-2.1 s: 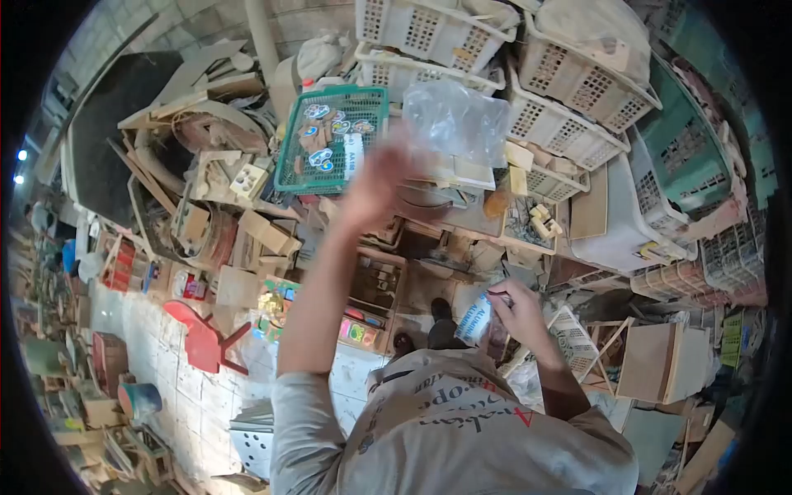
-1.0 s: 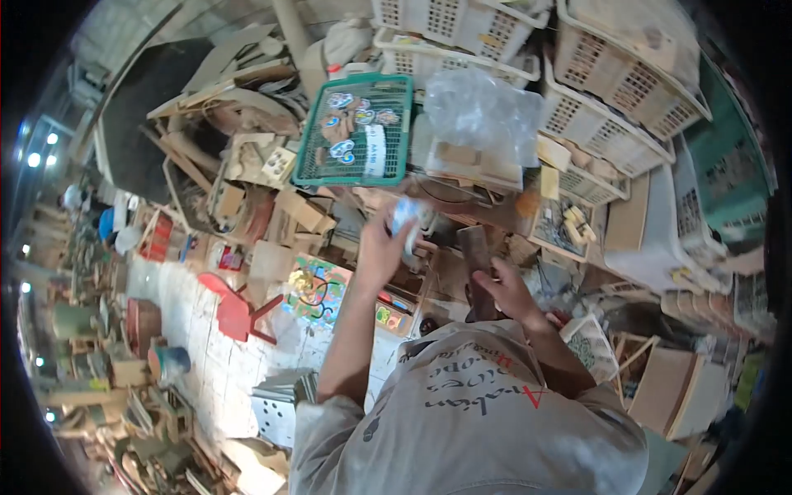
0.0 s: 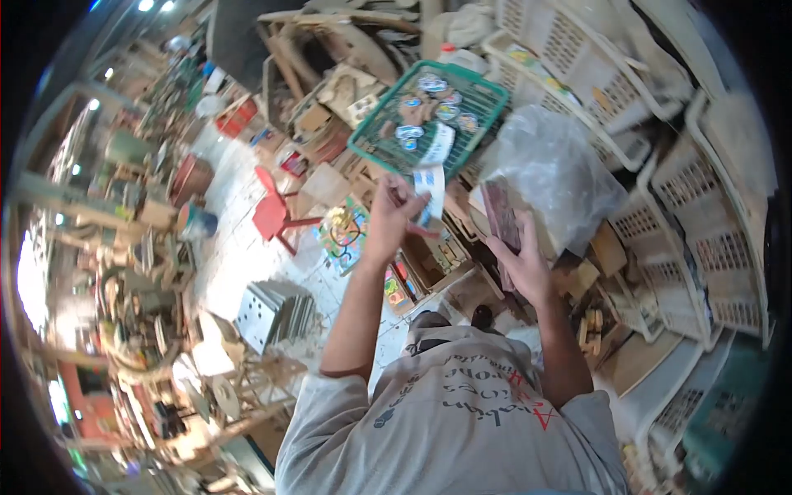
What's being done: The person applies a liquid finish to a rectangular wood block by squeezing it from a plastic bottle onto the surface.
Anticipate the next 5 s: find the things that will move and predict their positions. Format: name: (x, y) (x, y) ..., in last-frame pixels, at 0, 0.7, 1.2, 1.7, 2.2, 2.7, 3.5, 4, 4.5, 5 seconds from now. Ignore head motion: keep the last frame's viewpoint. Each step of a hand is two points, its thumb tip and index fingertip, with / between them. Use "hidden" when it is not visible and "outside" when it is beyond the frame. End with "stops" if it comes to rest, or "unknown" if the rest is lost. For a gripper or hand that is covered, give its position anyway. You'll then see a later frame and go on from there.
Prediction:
sandpaper strip with blue lettering: (428, 194) (297, 272) (274, 284) (270, 306) (249, 276) (326, 276) (482, 248) (475, 319) (444, 306) (401, 250)
long reddish-brown sanding block: (502, 225) (432, 158) stops
plastic bottle of amber liquid: (560, 278) (560, 278) (560, 278) (560, 278) (560, 278) (560, 278) (567, 304) (537, 328) (526, 311) (548, 312)
small rectangular wood block: (582, 280) (582, 280) (582, 280) (582, 280) (582, 280) (582, 280) (597, 300) (541, 278) (517, 278) (453, 189)
left hand: (424, 195)/(415, 188) (298, 276)/(283, 258) (282, 287)/(271, 269) (265, 301)/(253, 288) (259, 288)/(248, 277) (327, 274)/(327, 261) (490, 239)/(500, 236) (522, 299)/(546, 248) (499, 296)/(511, 270) (446, 208)/(462, 200)
right hand: (495, 236)/(503, 213) (314, 297)/(302, 270) (283, 313)/(285, 310) (283, 324)/(285, 325) (338, 332)/(328, 305) (509, 307)/(531, 304) (562, 309)/(580, 297) (539, 333)/(531, 298) (523, 334)/(522, 303) (539, 335)/(552, 298)

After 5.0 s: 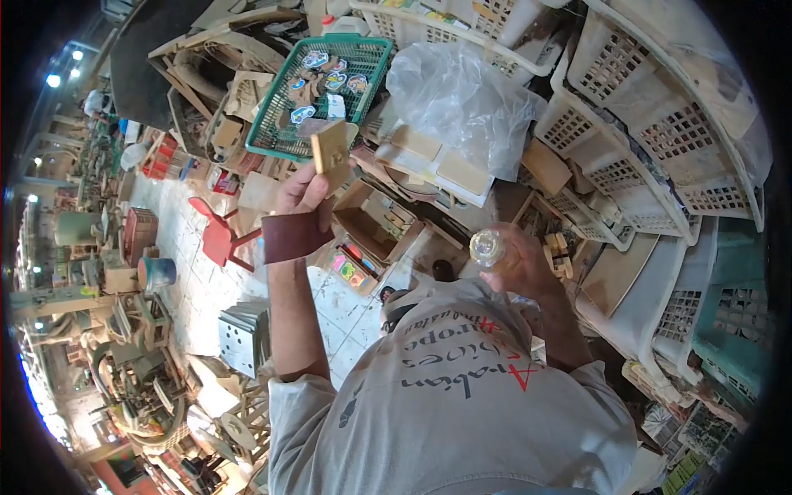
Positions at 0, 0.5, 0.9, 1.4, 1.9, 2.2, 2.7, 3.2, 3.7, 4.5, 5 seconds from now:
sandpaper strip with blue lettering: (292, 235) (378, 195) (408, 197) (398, 276) (393, 321) (375, 343) (320, 363) (278, 398) (276, 403) (286, 383) (282, 415)
plastic bottle of amber liquid: (491, 250) (491, 254) (495, 253) (483, 256) (405, 295) (356, 337) (330, 363) (295, 373) (292, 356) (291, 351) (275, 384)
small rectangular wood block: (330, 153) (418, 161) (423, 158) (423, 158) (423, 158) (423, 158) hidden hidden hidden hidden hidden
left hand: (321, 176)/(344, 162) (408, 157)/(415, 166) (413, 156)/(412, 170) (387, 249)/(389, 249) (374, 305)/(378, 305) (350, 316)/(351, 317) (330, 384)/(325, 373) (272, 406)/(273, 396) (254, 401)/(265, 401) (267, 395)/(277, 385) (273, 432)/(276, 420)
right hand: (487, 278)/(489, 234) (485, 277)/(488, 234) (489, 277)/(492, 237) (480, 266)/(481, 235) (406, 306)/(396, 278) (372, 353)/(352, 325) (324, 359)/(317, 341) (275, 359)/(277, 365) (273, 340)/(280, 357) (278, 332)/(279, 360) (257, 383)/(269, 394)

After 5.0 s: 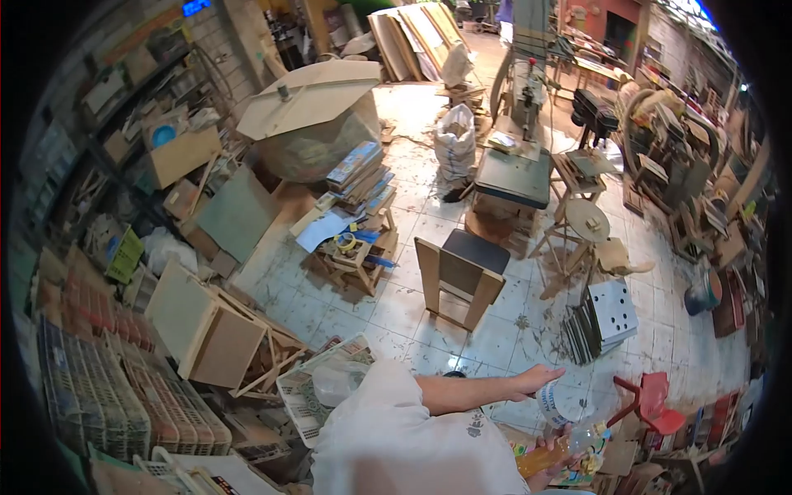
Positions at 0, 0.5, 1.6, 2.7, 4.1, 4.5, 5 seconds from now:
sandpaper strip with blue lettering: (553, 403) (539, 384) (530, 365) (529, 350) (545, 374) (558, 387) (568, 395)
plastic bottle of amber liquid: (559, 450) (557, 436) (537, 422) (602, 388) (628, 422) (633, 437) (638, 456)
left hand: (564, 369)/(560, 387) (543, 345)/(540, 363) (512, 372)/(517, 368) (522, 357)/(524, 361) (536, 374)/(538, 378) (548, 377)/(546, 391) (559, 372)/(561, 395)
right hand: (577, 453)/(569, 420) (578, 438)/(566, 409) (551, 421)/(538, 403) (602, 415)/(593, 398) (623, 447)/(623, 428) (627, 463)/(627, 444) (635, 479)/(641, 458)

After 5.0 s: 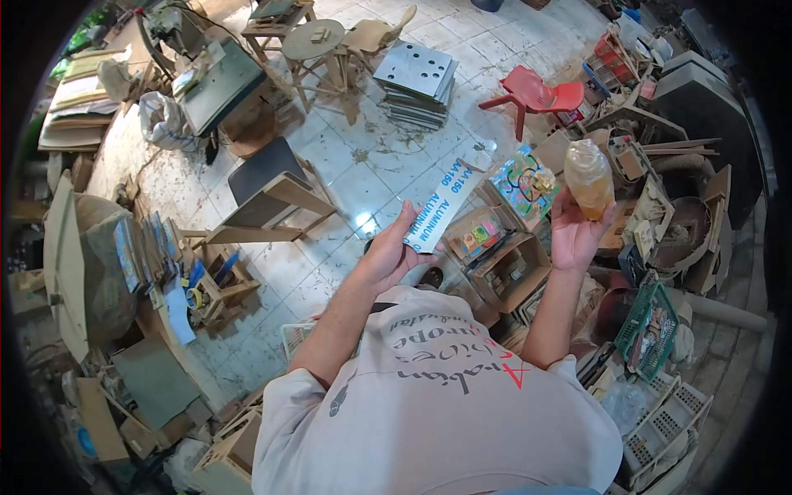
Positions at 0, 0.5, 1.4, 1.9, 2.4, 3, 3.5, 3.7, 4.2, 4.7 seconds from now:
sandpaper strip with blue lettering: (443, 205) (486, 214) (597, 312) (622, 344) (628, 350) (629, 341) (628, 344) (626, 343) (624, 346) (608, 346)
plastic bottle of amber liquid: (589, 181) (592, 227) (653, 364) (663, 383) (664, 383) (663, 369) (665, 375) stops
left hand: (404, 202)/(437, 210) (451, 200)/(482, 218) (589, 284)/(584, 310) (621, 321)/(614, 342) (628, 331)/(620, 352) (628, 320)/(621, 347) (614, 344)/(619, 349) (610, 345)/(615, 346) (615, 341)/(619, 345) (612, 332)/(612, 342)
right hand: (613, 207)/(593, 178) (654, 238)/(634, 197) (669, 409)/(679, 366) (664, 435)/(688, 382) (660, 433)/(678, 383) (659, 415)/(671, 367) (661, 412)/(672, 374) (659, 415)/(673, 374) (658, 413)/(669, 373) (647, 412)/(669, 374)

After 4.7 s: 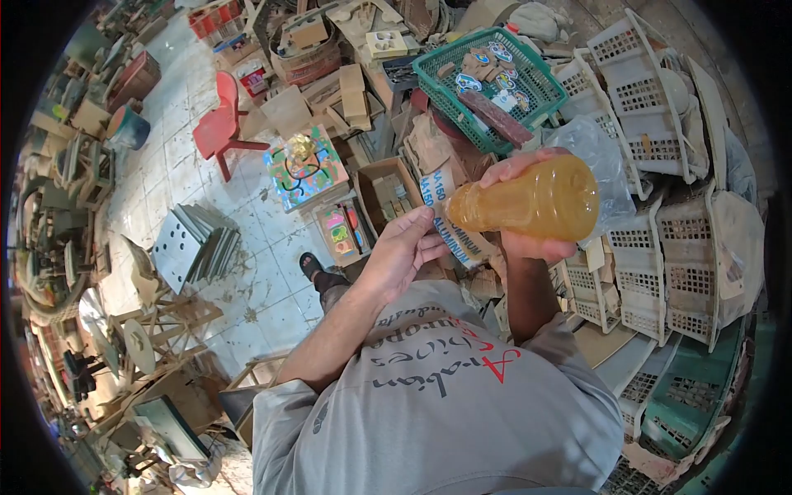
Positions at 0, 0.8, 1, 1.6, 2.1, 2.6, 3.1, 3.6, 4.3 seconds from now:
sandpaper strip with blue lettering: (448, 223) (453, 234) (454, 241) (443, 227) (414, 219) (433, 221) (431, 228) (440, 223) (430, 225)
plastic bottle of amber liquid: (526, 199) (519, 173) (518, 177) (520, 199) (581, 211) (550, 284) (544, 261) (537, 255) (537, 255)
left hand: (427, 213)/(447, 211) (436, 237)/(454, 231) (439, 237)/(457, 234) (430, 227)/(446, 221) (401, 219)/(411, 218) (419, 222)/(426, 221) (414, 226)/(424, 222) (421, 220)/(428, 220) (409, 221)/(414, 223)
right hand: (571, 270)/(541, 145) (571, 228)/(530, 121) (570, 237)/(522, 124) (554, 269)/(522, 142) (621, 212)/(578, 185) (549, 281)/(540, 273) (535, 257)/(530, 250) (543, 288)/(533, 280) (541, 196)/(560, 190)

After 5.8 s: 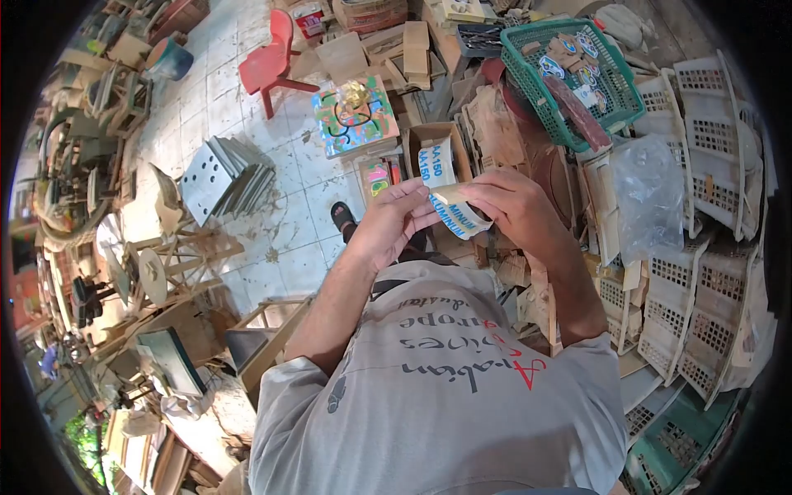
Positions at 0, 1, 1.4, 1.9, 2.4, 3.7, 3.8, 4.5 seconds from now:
sandpaper strip with blue lettering: (447, 189) (437, 184) (433, 176) (421, 167) (404, 170) (416, 177) (421, 181) (414, 178)
small rectangular wood block: (450, 193) (441, 196) (438, 201) (448, 213) (468, 200) (446, 202) (447, 192) (450, 213)
left hand: (424, 187)/(439, 184) (411, 163)/(432, 167) (412, 170)/(429, 172) (403, 167)/(426, 167) (384, 169)/(403, 169) (400, 172)/(419, 172) (402, 176)/(422, 176) (395, 176)/(415, 174)
right hand: (484, 203)/(470, 188) (465, 207)/(459, 193) (467, 213)/(457, 199) (470, 221)/(463, 209) (497, 209)/(490, 196) (473, 212)/(464, 199) (472, 204)/(465, 191) (477, 224)/(467, 211)

